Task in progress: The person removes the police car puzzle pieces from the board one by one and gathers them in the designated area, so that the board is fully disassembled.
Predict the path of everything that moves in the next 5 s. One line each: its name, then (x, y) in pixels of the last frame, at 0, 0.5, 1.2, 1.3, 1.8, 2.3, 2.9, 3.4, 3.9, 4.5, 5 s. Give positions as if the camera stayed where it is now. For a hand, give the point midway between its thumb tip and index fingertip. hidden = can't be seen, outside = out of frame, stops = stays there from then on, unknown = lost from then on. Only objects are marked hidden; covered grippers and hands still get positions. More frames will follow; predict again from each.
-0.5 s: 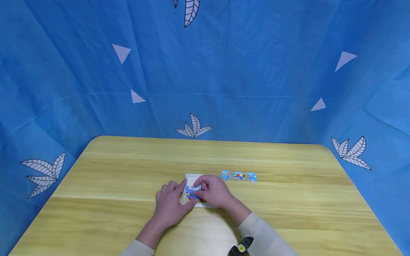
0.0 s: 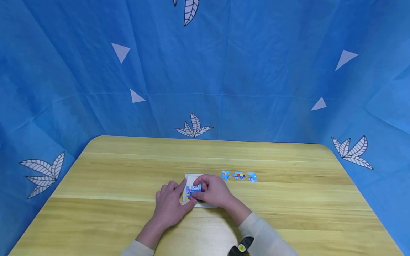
blue puzzle piece with small cartoon eye: (192, 190) (192, 190) (193, 190) (193, 189) (193, 189) (195, 188) (195, 188) (199, 187) (202, 186) (221, 187) (227, 189)
right hand: (195, 189) (194, 190) (195, 189) (195, 189) (196, 188) (198, 187) (198, 187) (201, 187) (204, 186) (223, 187) (230, 189)

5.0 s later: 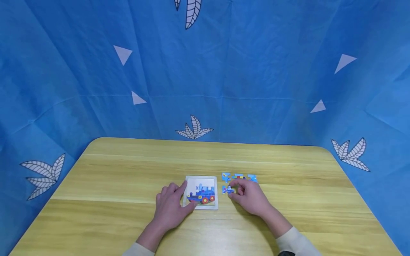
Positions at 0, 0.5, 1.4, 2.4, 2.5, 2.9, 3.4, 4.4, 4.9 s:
right hand: (230, 191) (227, 190) (204, 190) stops

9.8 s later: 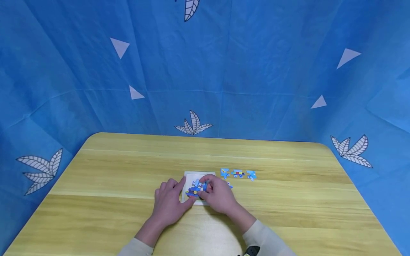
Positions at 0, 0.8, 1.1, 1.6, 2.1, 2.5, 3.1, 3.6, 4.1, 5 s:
blue puzzle piece with eye and yellow tab: (198, 186) (210, 197) (218, 199) (238, 194) (241, 188) stops
right hand: (201, 187) (213, 198) (222, 200) (242, 195) (244, 189) (243, 189) (243, 188) (242, 188) (229, 192) (209, 188)

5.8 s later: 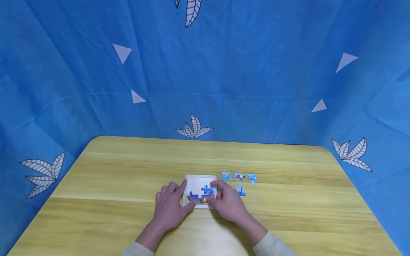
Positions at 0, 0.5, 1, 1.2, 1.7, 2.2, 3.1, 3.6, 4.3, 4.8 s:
blue puzzle piece with car rear window: (208, 190) (207, 191) (207, 192) (207, 193) (214, 198) (221, 203) (247, 204) (254, 195) stops
right hand: (210, 190) (210, 192) (210, 193) (211, 194) (217, 199) (225, 204) (250, 205) (257, 196) (257, 192) (257, 192)

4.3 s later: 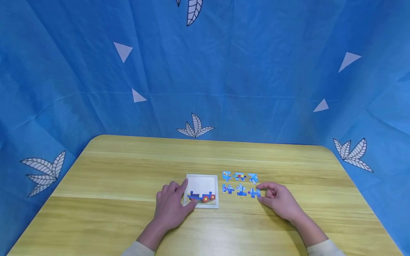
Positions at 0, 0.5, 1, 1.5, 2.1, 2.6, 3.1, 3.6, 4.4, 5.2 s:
right hand: (258, 192) (258, 192) (258, 191) (257, 192) (233, 201) (210, 197) (203, 190) (202, 191) (200, 194) (199, 197)

